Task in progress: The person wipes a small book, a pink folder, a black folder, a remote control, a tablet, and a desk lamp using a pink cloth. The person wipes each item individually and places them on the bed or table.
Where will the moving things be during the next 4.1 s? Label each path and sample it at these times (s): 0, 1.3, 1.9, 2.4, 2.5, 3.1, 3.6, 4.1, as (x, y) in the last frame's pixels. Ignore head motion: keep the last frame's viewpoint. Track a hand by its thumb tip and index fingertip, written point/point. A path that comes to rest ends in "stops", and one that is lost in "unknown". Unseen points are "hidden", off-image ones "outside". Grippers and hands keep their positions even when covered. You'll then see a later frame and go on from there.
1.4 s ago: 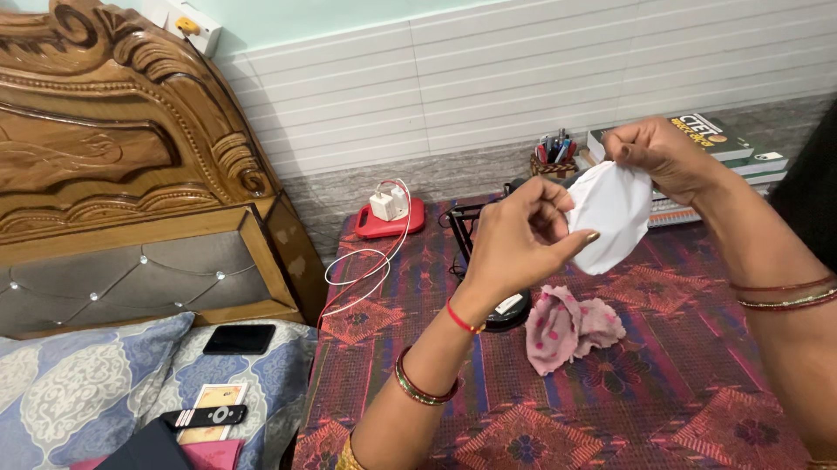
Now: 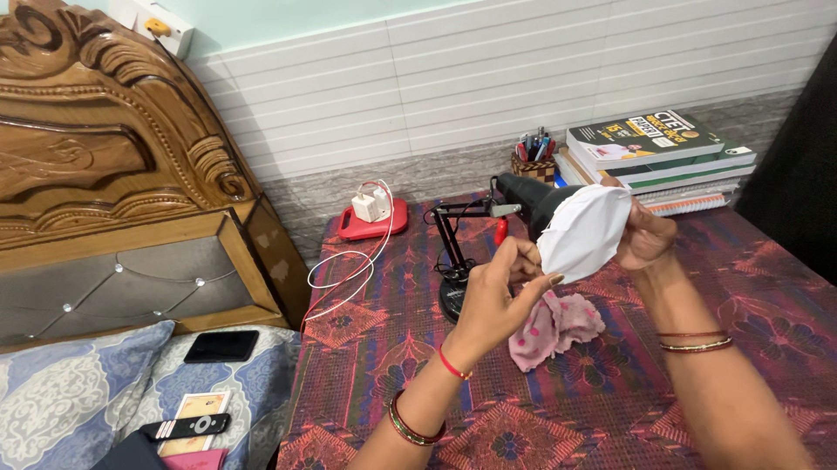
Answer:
white fabric lamp cover: (583, 232) (571, 220) (570, 223) (577, 232) stops
black desk lamp: (504, 219) (500, 215) (497, 205) (510, 200) (509, 200) (510, 195) stops
left hand: (554, 275)/(535, 258) (543, 264)/(526, 253) (542, 250)/(520, 220) (537, 223)/(537, 225) (538, 226)/(534, 229) (527, 220)/(524, 225) (544, 226)/(539, 227) (538, 214)/(533, 205)
right hand: (639, 214)/(603, 200) (615, 229)/(595, 217) (614, 175)/(582, 179) (572, 213)/(557, 188) stops

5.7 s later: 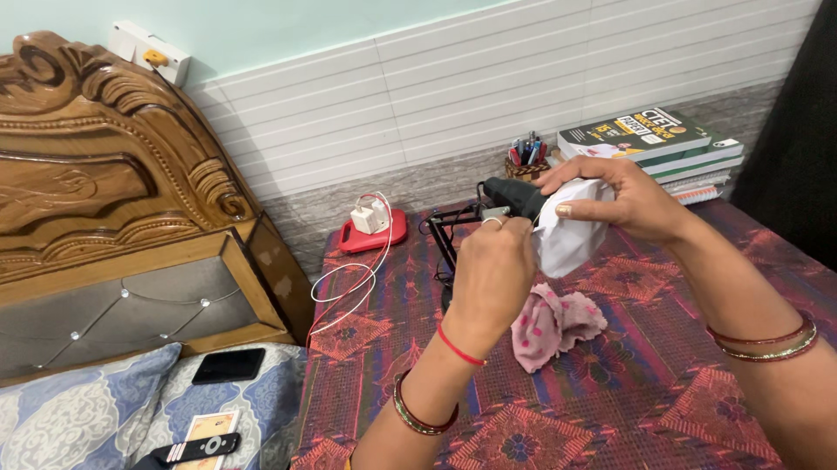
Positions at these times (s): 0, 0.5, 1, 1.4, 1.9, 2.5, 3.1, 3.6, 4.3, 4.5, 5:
black desk lamp: (500, 204) (503, 198) (479, 211) (483, 210) (477, 209) (469, 214) (489, 199) (500, 198) (510, 205) stops
left hand: (525, 232)/(525, 236) (526, 223)/(523, 217) (559, 264)/(534, 184) (585, 253)/(549, 186) (577, 247)/(544, 188) (570, 231)/(550, 195) (572, 230)/(549, 227) (564, 235)/(540, 241) (548, 263)/(533, 253) (541, 255)/(528, 247) (541, 249)/(530, 249)
right hand: (561, 215)/(546, 194) (564, 214)/(548, 196) (570, 186)/(553, 186) (569, 196)/(563, 186) (561, 186)/(564, 169) (581, 218)/(588, 192) (584, 229)/(573, 197) (586, 229)/(587, 204) (589, 247)/(599, 219) (583, 244)/(605, 218) (585, 228)/(582, 208)

